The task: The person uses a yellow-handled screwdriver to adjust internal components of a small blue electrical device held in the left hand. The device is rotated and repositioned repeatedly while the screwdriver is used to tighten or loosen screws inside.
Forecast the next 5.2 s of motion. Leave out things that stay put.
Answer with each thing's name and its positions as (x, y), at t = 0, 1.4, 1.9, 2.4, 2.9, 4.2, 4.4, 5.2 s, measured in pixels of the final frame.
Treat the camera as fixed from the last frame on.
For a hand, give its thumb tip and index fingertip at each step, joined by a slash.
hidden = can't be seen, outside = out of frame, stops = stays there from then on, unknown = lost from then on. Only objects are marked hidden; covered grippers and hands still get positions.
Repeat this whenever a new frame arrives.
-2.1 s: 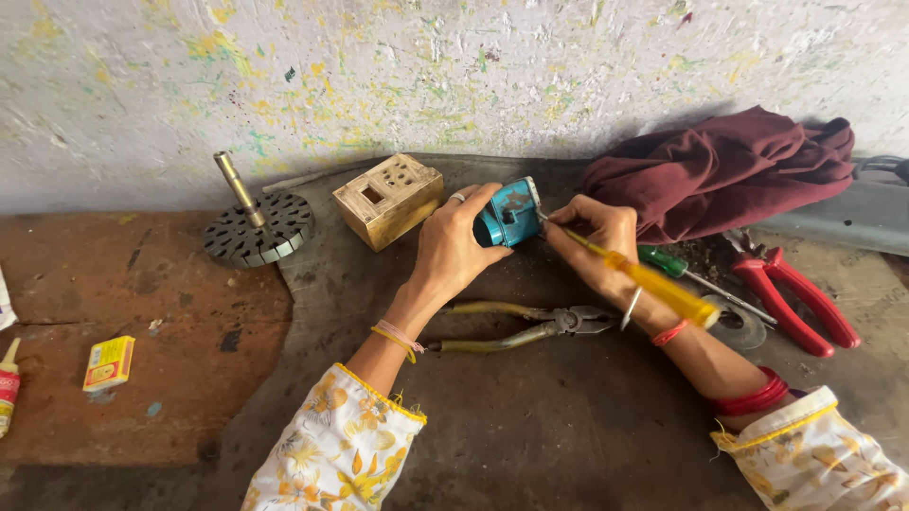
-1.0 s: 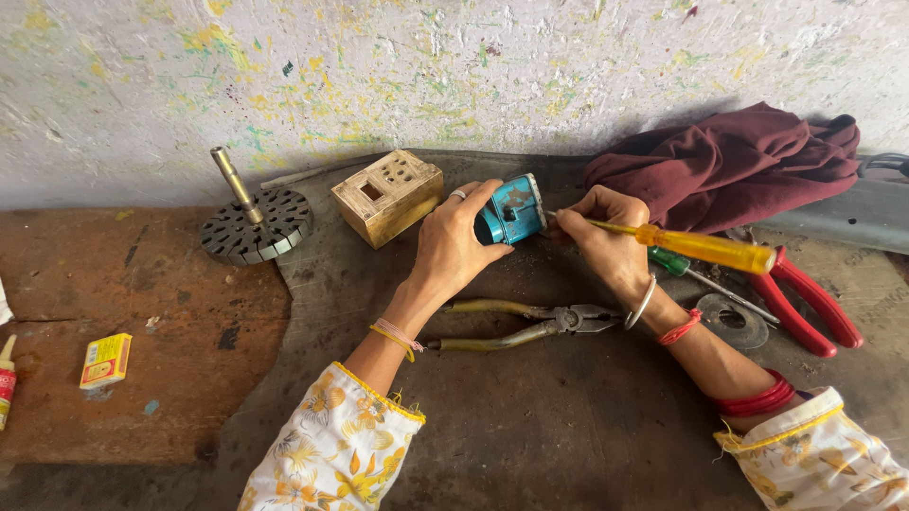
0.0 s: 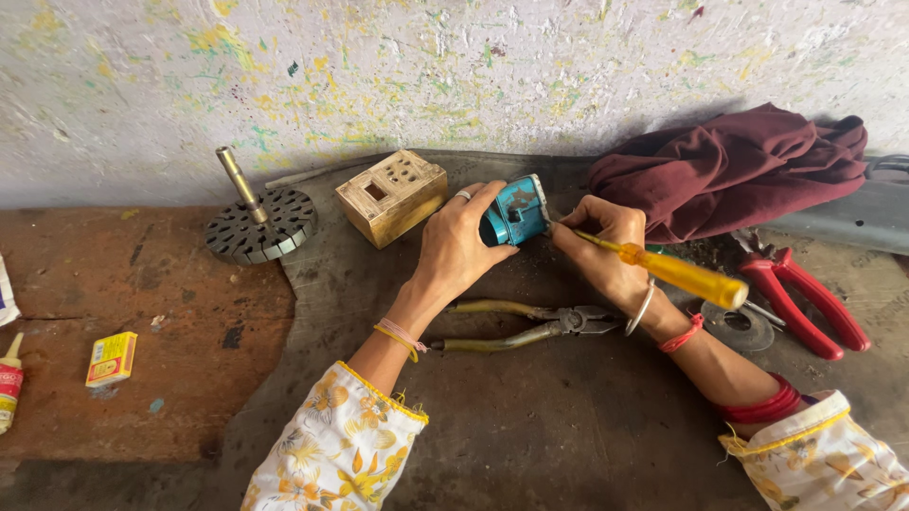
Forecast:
small blue electrical device: (517, 212) (520, 208) (518, 208) (518, 209) (520, 211) (494, 200) (488, 200) (511, 215)
yellow-handled screwdriver: (650, 261) (639, 282) (645, 274) (670, 254) (663, 253) (606, 278) (626, 264) (636, 270)
left hand: (514, 249)/(499, 181) (516, 248)/(501, 180) (519, 248)/(502, 182) (527, 246)/(496, 174) (521, 246)/(487, 167) (500, 237)/(459, 150) (501, 237)/(452, 157) (520, 251)/(498, 182)
right hand: (553, 222)/(563, 224) (538, 238)/(540, 228) (547, 225)/(549, 216) (558, 215)/(561, 215) (580, 201)/(571, 188) (567, 230)/(563, 207) (575, 206)/(568, 191) (565, 208)/(565, 188)

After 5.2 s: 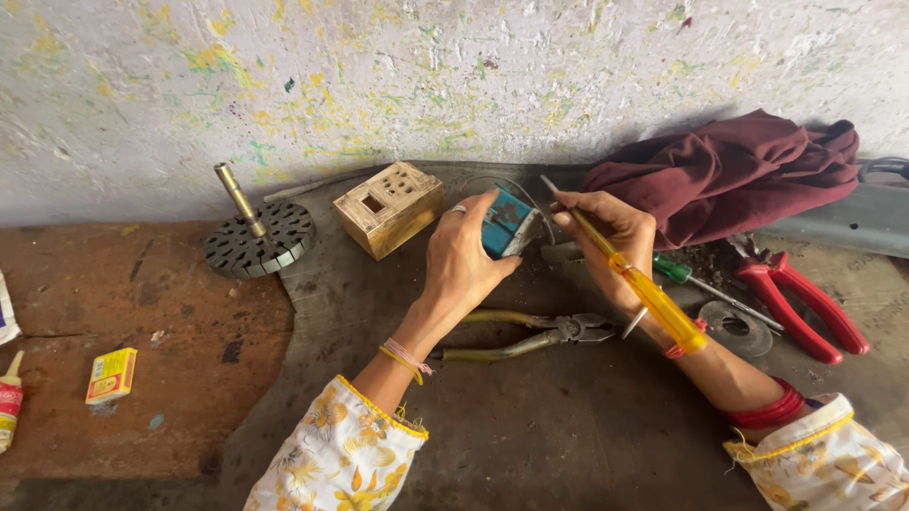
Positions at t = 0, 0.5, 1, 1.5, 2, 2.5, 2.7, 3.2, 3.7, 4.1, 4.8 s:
small blue electrical device: (507, 224) (513, 226) (502, 217) (453, 192) (495, 227) (509, 223) stops
yellow-handled screwdriver: (632, 277) (671, 222) (658, 236) (669, 239) (667, 206) (659, 222) (654, 224) (593, 311) (588, 326) (589, 319) (583, 316)
left hand: (517, 260)/(493, 192) (522, 260)/(498, 194) (514, 256)/(482, 175) (482, 200)/(410, 125) (507, 246)/(482, 172) (510, 257)/(508, 178) (509, 261)/(497, 186) (508, 258)/(501, 195) stops
right hand: (560, 216)/(559, 197) (559, 212)/(560, 204) (552, 224)/(552, 213) (573, 203)/(572, 191) (563, 212)/(565, 206) (557, 221)/(557, 212) (553, 228)/(554, 221) (551, 268)/(535, 254) (549, 266)/(530, 257) (548, 264)/(532, 253) (549, 263)/(528, 250)

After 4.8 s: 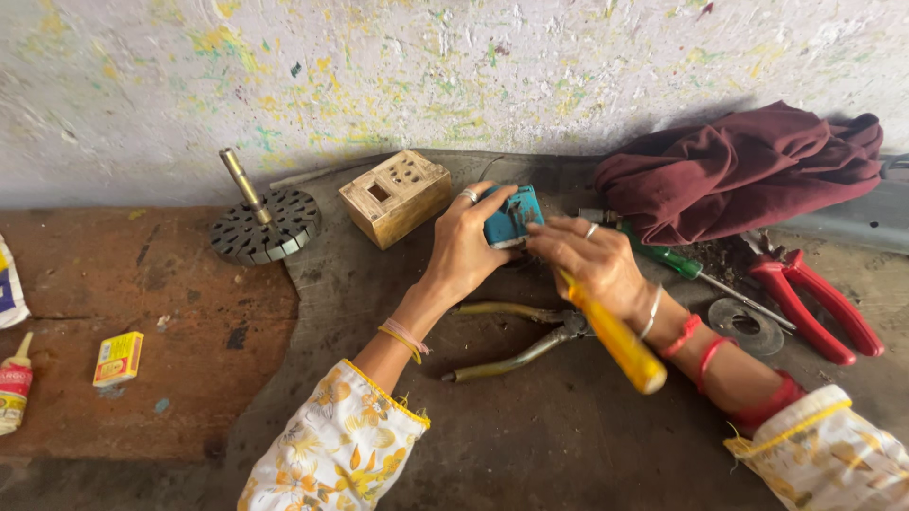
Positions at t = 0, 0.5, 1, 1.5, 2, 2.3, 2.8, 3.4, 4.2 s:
yellow-handled screwdriver: (588, 307) (589, 318) (586, 283) (586, 307) (591, 309) (586, 305) (573, 313) (546, 297) (600, 294)
right hand: (556, 254)/(534, 240) (554, 265)/(533, 245) (545, 240)/(532, 225) (551, 256)/(531, 239) (551, 261)/(531, 244) (545, 258)/(524, 241) (535, 264)/(522, 249) (528, 257)/(515, 234) (554, 243)/(533, 228)

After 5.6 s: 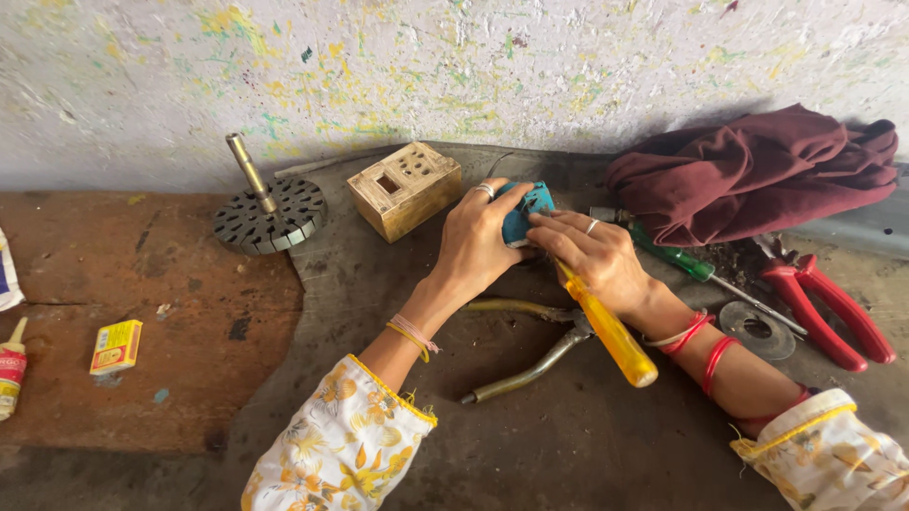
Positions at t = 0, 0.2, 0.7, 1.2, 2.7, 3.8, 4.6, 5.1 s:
yellow-handled screwdriver: (587, 301) (597, 305) (670, 242) (672, 232) (660, 231) (674, 223) (670, 210) (663, 208)
left hand: (534, 248)/(527, 183) (532, 244)/(526, 179) (526, 247)/(508, 154) (544, 250)/(517, 160) (544, 243)/(527, 195) stops
right hand: (552, 254)/(538, 233) (558, 255)/(540, 236) (564, 222)/(564, 210) (574, 208)/(572, 197) stops

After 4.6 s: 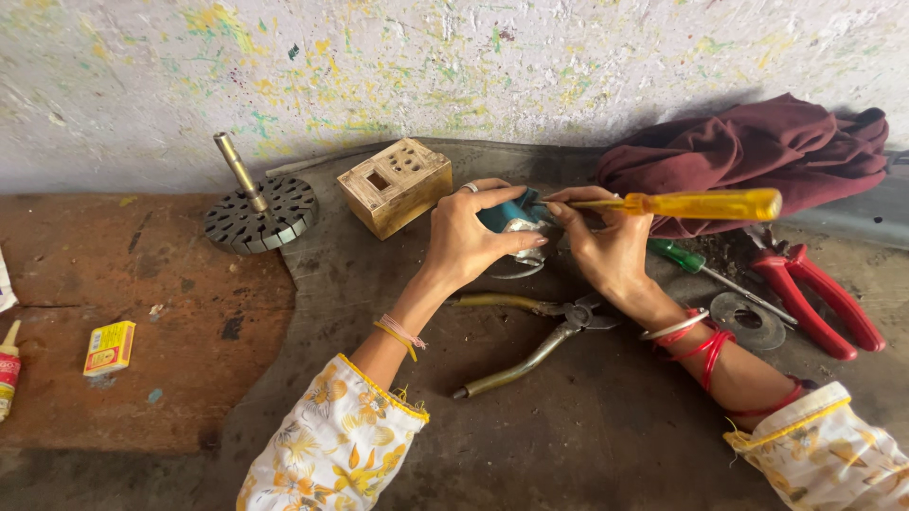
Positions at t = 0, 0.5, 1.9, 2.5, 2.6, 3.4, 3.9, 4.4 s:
yellow-handled screwdriver: (658, 204) (651, 202) (659, 185) (662, 211) (661, 217) (657, 209) (661, 220) (649, 221)

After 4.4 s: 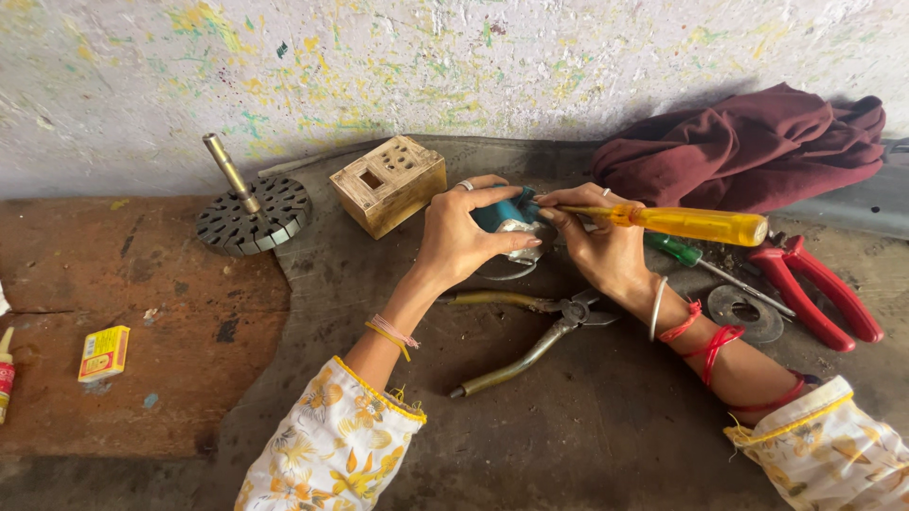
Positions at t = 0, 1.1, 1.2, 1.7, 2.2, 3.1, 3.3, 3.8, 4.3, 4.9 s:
small blue electrical device: (507, 219) (515, 225) (512, 221) (510, 220) (510, 223) (514, 223) (516, 225) (517, 225) (516, 219) (494, 194)
yellow-handled screwdriver: (645, 217) (665, 149) (658, 176) (601, 218) (654, 162) (655, 178) (657, 168) (661, 143) (717, 134) (707, 141)
left hand: (532, 244)/(515, 192) (528, 253)/(521, 195) (527, 251)/(519, 193) (531, 247)/(519, 197) (533, 252)/(517, 193) (535, 253)/(519, 192) (537, 252)/(519, 190) (534, 255)/(522, 192) (522, 248)/(534, 184) (480, 216)/(525, 172)
right hand: (549, 211)/(549, 200) (560, 193)/(562, 186) (555, 201)/(555, 194) (543, 212)/(545, 201) (549, 196)/(548, 194) (549, 199)/(551, 199) (550, 199)/(551, 196) (556, 191)/(557, 191) (596, 166)/(593, 170) (597, 169)/(596, 177)

